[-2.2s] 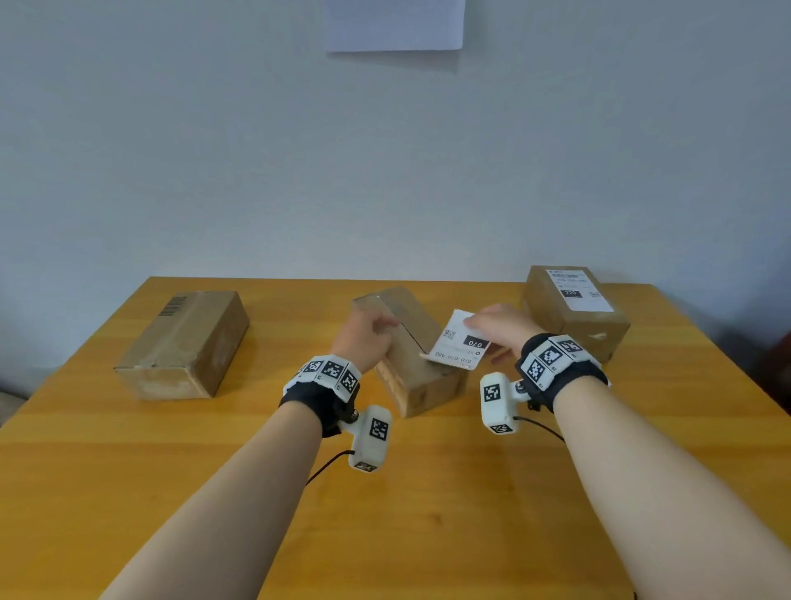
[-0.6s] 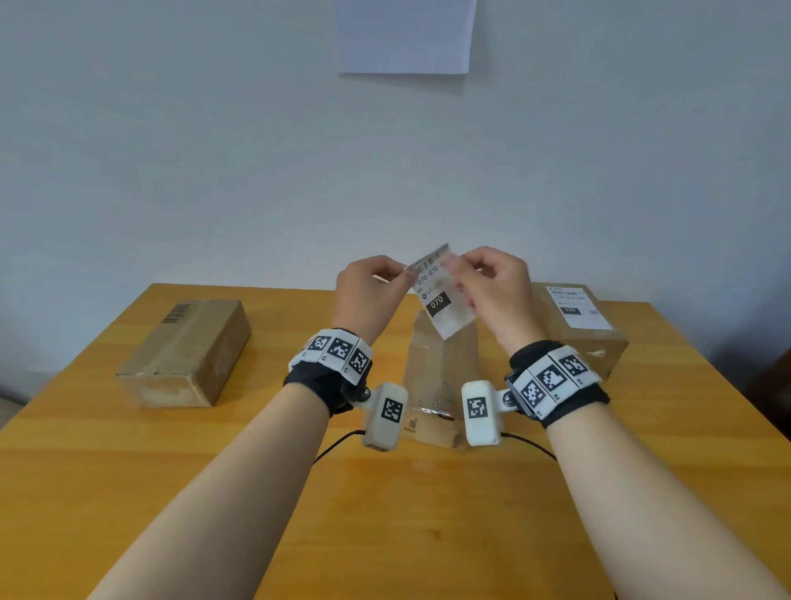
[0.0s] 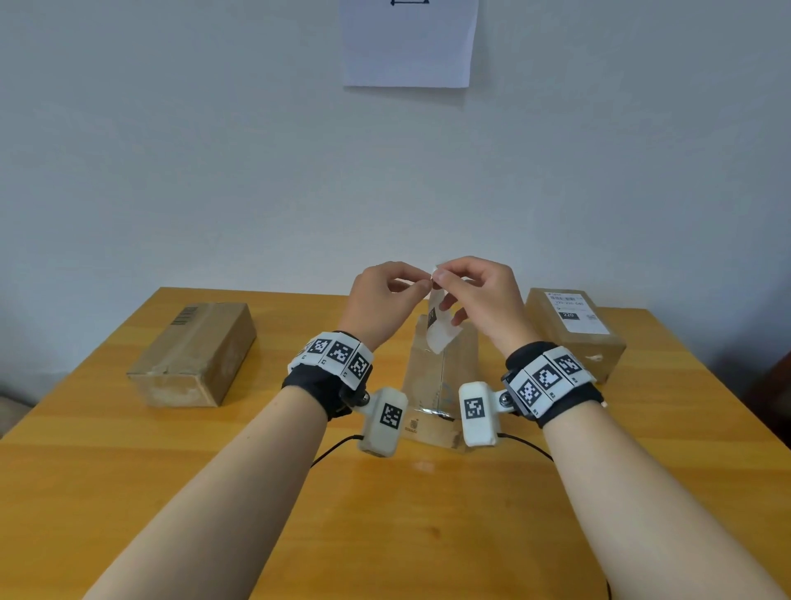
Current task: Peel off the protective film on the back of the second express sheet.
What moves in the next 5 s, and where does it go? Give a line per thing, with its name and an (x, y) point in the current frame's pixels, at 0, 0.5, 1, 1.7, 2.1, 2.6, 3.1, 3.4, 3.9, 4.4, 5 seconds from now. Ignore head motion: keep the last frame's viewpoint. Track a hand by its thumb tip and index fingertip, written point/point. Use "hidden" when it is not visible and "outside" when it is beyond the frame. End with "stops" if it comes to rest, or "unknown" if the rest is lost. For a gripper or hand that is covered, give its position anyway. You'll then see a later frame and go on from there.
white express label marked 070: (441, 319) (436, 316) (437, 317) (455, 315) (454, 310) (443, 292) (444, 302) (433, 280) (435, 295) (444, 298) (439, 304)
left hand: (424, 279)/(432, 282) (419, 273)/(431, 275) (421, 270)/(432, 272) (416, 270)/(427, 283) (415, 269)/(426, 281) (414, 263)/(424, 276) (415, 271)/(427, 277) (412, 267)/(423, 278) (418, 275)/(424, 273) (412, 277)/(412, 272) (412, 271)/(417, 283)

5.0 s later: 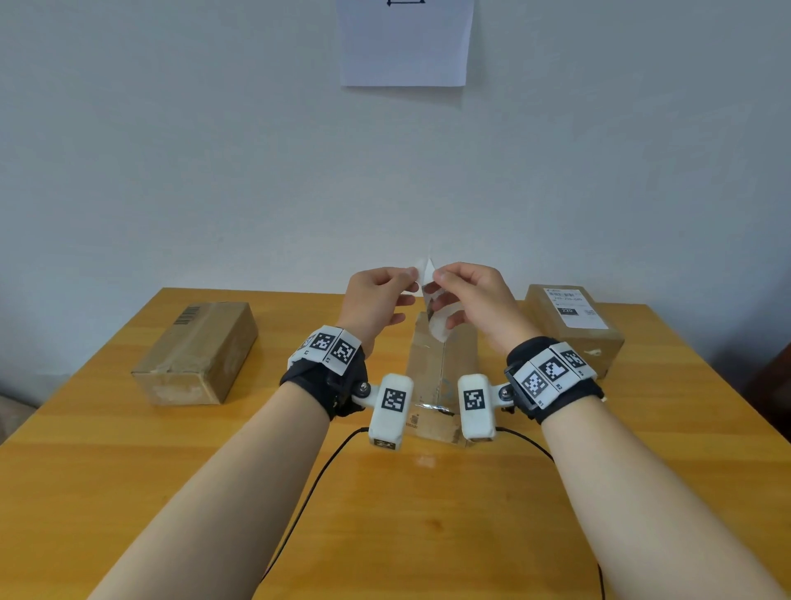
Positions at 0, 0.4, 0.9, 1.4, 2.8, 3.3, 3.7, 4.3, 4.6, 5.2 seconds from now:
white express label marked 070: (438, 301) (440, 295) (440, 294) (438, 288) (435, 286) (435, 281) (436, 276) stops
translucent backing film: (419, 276) (422, 271) (420, 267) (414, 264) (404, 265) (399, 265) (393, 266) (389, 265) (385, 266) (374, 269)
left hand: (411, 268)/(416, 279) (408, 264)/(414, 274) (401, 263)/(407, 272) (393, 263)/(399, 273) (380, 267)/(384, 274) (375, 270)/(377, 277) (368, 274)/(372, 279) (360, 273)/(364, 276) (355, 274)/(359, 279) (340, 283)/(343, 285)
right hand: (439, 275)/(430, 282) (447, 273)/(439, 280) (454, 270)/(447, 278) (456, 270)/(450, 279) (464, 270)/(457, 278) (466, 272)/(460, 279) (468, 272)/(461, 278) (476, 270)/(466, 274) (481, 269)/(469, 272) (484, 273)/(473, 274)

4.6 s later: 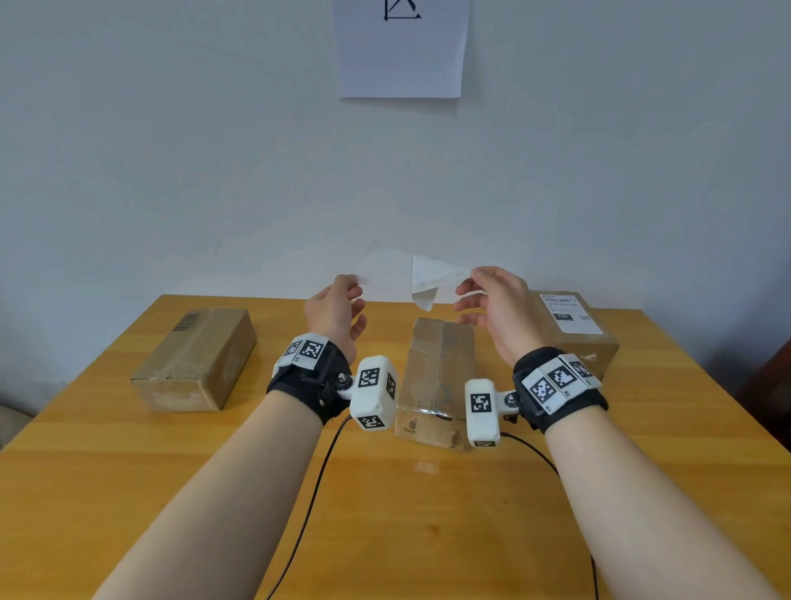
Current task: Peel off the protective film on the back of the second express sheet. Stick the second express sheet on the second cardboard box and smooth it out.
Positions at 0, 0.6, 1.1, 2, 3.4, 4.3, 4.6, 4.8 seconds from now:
white express label marked 070: (435, 277) (433, 280) (437, 281) (473, 279) (432, 316) (445, 318) (444, 329) (444, 341)
translucent backing film: (383, 273) (373, 275) (370, 277) (315, 325) (296, 348) stops
left hand: (353, 281)/(357, 286) (338, 290)/(341, 292) (331, 296)/(335, 296) (295, 309)/(307, 312) (414, 324)/(430, 298) (433, 318)/(435, 318) (431, 349)/(428, 344) (434, 371)/(435, 362)
right hand: (477, 276)/(466, 278) (480, 280)/(469, 281) (486, 278)/(473, 279) (502, 281)/(492, 280) (452, 294)/(453, 293) (457, 296)/(461, 303) (461, 305)/(463, 312) (458, 316)/(461, 322)

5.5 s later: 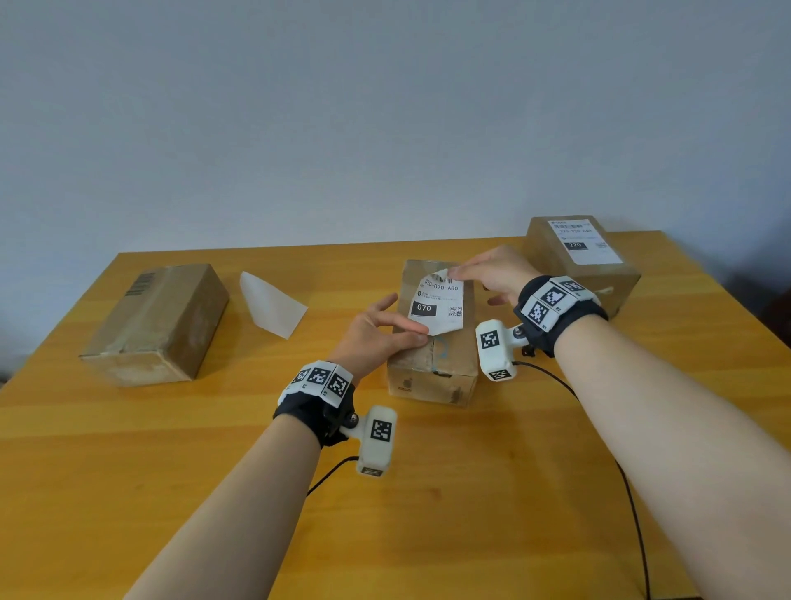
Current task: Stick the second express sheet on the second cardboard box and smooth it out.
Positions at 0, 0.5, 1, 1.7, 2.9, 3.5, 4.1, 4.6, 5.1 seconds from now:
long taped cardboard box: (434, 330) (434, 330) (434, 330) (434, 330) (413, 323) (414, 285) (414, 263) (413, 247) (406, 233)
white express label marked 070: (438, 302) (438, 304) (437, 305) (437, 307) (420, 311) (441, 285) (441, 261) (445, 262) (447, 259)
left hand: (426, 339)/(426, 327) (426, 341)/(426, 328) (427, 342)/(430, 331) (426, 342)/(429, 334) (411, 316)/(395, 318) (444, 299)/(395, 296) (441, 288)/(379, 280) (431, 292)/(375, 261) (419, 289)/(362, 242)
right hand: (447, 272)/(456, 273) (444, 276)/(454, 277) (444, 275)/(453, 277) (443, 276)/(451, 281) (429, 313)/(439, 284) (451, 219)/(447, 247) (462, 207)/(460, 240) (469, 188)/(472, 222) (512, 180)/(509, 202)

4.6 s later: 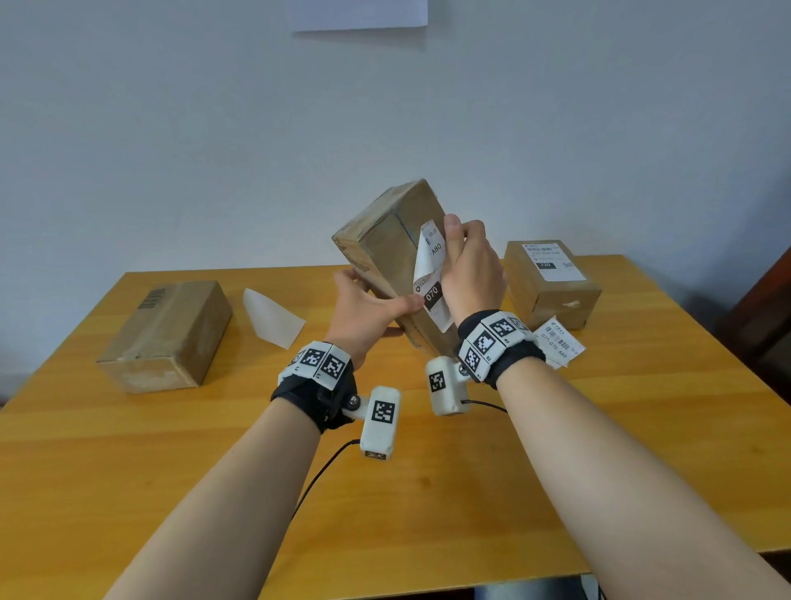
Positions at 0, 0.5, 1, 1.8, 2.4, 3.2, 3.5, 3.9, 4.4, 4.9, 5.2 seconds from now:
long taped cardboard box: (404, 262) (398, 250) (385, 226) (400, 227) (398, 225) (389, 218) (392, 220) (426, 242) (432, 239) stops
white express label marked 070: (431, 275) (433, 272) (419, 247) (430, 249) (431, 245) (422, 240) (422, 239) (438, 251) (450, 247) stops
left hand: (420, 301)/(371, 275) (409, 297)/(360, 258) (405, 269)/(353, 238) (415, 278)/(374, 245) (413, 267)/(371, 243) (409, 265)/(360, 241) (393, 237)/(358, 224) (405, 263)/(370, 238) (422, 261)/(385, 240) (410, 258)/(378, 233) (405, 259)/(375, 231)
right hand: (450, 213)/(453, 241) (485, 207)/(484, 225) (450, 194)/(434, 214) (456, 224)/(449, 234) (472, 211)/(459, 231) (462, 214)/(448, 224) (459, 216)/(445, 231) (469, 212)/(481, 212) (481, 212)/(485, 215) (491, 211)/(502, 219) (501, 209)/(502, 222)

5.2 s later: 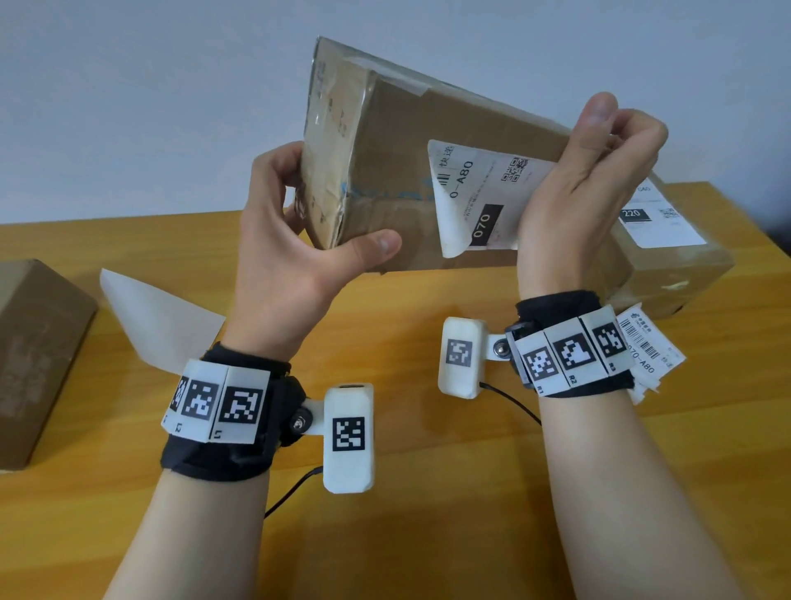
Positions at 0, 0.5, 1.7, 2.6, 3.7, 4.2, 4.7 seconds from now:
long taped cardboard box: (451, 167) (448, 153) (462, 167) (434, 174) (416, 161) (449, 192) (463, 195)
white express label marked 070: (487, 197) (495, 172) (493, 176) (470, 173) (445, 150) (465, 197) (493, 205)
left hand: (393, 232)/(325, 158) (388, 212)/(316, 147) (432, 251)/(355, 188) (366, 229)/(324, 174) (357, 211)/(326, 166) (397, 229)/(364, 162) (414, 237)/(368, 156)
right hand: (611, 104)/(594, 135) (631, 121)/(604, 129) (572, 99)/(605, 101) (609, 119)/(587, 127) (451, 127)/(541, 105) (500, 102)/(506, 118) (598, 103)/(530, 121)

